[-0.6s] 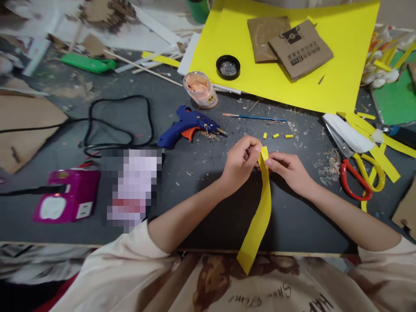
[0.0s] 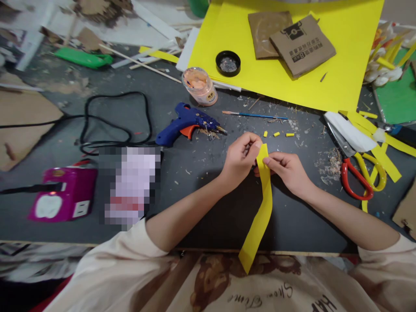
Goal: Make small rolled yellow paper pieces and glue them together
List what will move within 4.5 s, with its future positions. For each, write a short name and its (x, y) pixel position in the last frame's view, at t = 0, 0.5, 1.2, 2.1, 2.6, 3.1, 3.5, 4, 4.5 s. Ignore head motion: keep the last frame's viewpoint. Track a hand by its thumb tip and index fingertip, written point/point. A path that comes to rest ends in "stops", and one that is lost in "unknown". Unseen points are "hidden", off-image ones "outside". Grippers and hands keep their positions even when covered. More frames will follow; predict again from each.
long yellow paper strip: (265, 209) (265, 210) (271, 207) (271, 197) (276, 188) (269, 181) (266, 160) (259, 154) (302, 184)
left hand: (259, 142)/(258, 150) (270, 150)/(270, 158) (265, 138)/(266, 153) (263, 137)/(257, 148) (272, 147)/(266, 162) (260, 136)/(261, 148) (274, 149)/(265, 166) (261, 139)/(258, 154) (282, 168)/(282, 178)
right hand: (262, 159)/(256, 167) (263, 158)/(258, 169) (260, 161)/(252, 167) (260, 166)/(259, 179) (264, 160)/(262, 171) (269, 185)/(269, 199) (272, 173)/(263, 177) (269, 193)/(272, 206) (276, 218)/(277, 234)

